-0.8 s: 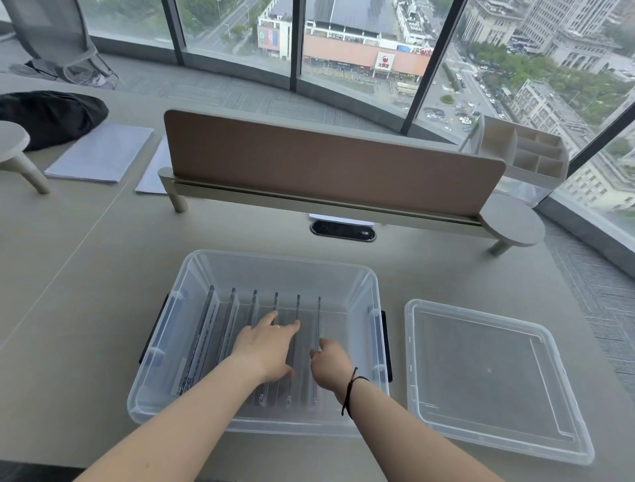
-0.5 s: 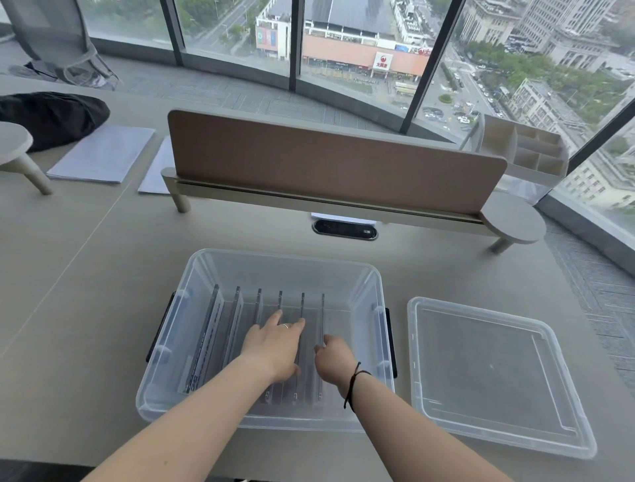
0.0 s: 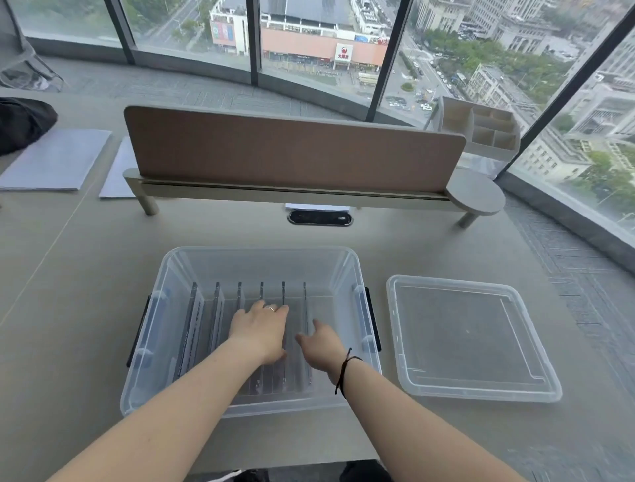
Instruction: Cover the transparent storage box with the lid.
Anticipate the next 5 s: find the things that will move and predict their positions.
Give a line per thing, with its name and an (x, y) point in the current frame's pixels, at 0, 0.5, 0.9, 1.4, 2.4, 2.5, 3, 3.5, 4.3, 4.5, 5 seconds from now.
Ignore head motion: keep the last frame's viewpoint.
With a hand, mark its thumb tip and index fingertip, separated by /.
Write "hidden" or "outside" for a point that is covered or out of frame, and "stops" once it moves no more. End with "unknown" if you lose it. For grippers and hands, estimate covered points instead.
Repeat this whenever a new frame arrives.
transparent plastic lid: (468, 336) (468, 336) (463, 340) (453, 342) (424, 282) (397, 276) (280, 296) (262, 317) (269, 318) (286, 309) (348, 289)
transparent storage box with black latches: (254, 330) (254, 330) (254, 330) (254, 330) (254, 330) (254, 330) (254, 330) (254, 330) (254, 330) (288, 316) (348, 296)
left hand: (289, 351)/(285, 303) (414, 287)/(412, 271) (436, 327)/(417, 312) (427, 325)/(396, 305) (370, 224)/(371, 241) (336, 218)/(332, 235) (180, 249)/(175, 265) (153, 287)/(150, 306) (165, 293)/(159, 309) (189, 281)/(180, 301) (261, 262)/(255, 274)
right hand: (299, 334)/(316, 319) (413, 285)/(400, 283) (530, 316)/(528, 311) (538, 337)/(536, 335) (505, 292)/(518, 304) (484, 284)/(496, 297) (381, 282)/(397, 288) (359, 299)/(373, 308) (362, 298)/(373, 307) (376, 288)/(385, 298) (427, 270)/(435, 275)

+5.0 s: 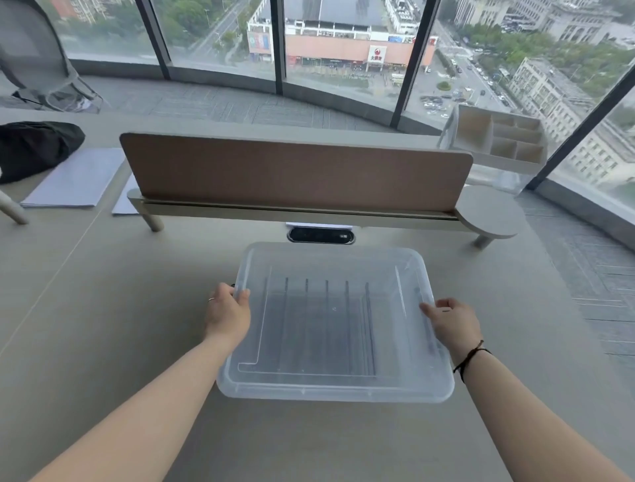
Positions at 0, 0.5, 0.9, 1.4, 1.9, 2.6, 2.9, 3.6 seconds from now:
left hand: (242, 289)/(235, 302) (244, 285)/(221, 307) (242, 286)/(230, 308) (246, 290)/(228, 304) (310, 291)/(300, 265) (317, 296)/(307, 265) (317, 296)/(307, 266) (315, 306)/(306, 274)
right hand: (421, 305)/(431, 309) (415, 305)/(434, 323) (418, 304)/(430, 323) (421, 304)/(427, 321) (366, 292)/(358, 268) (338, 293)/(341, 267) (338, 294)/(341, 268) (343, 310)/(344, 281)

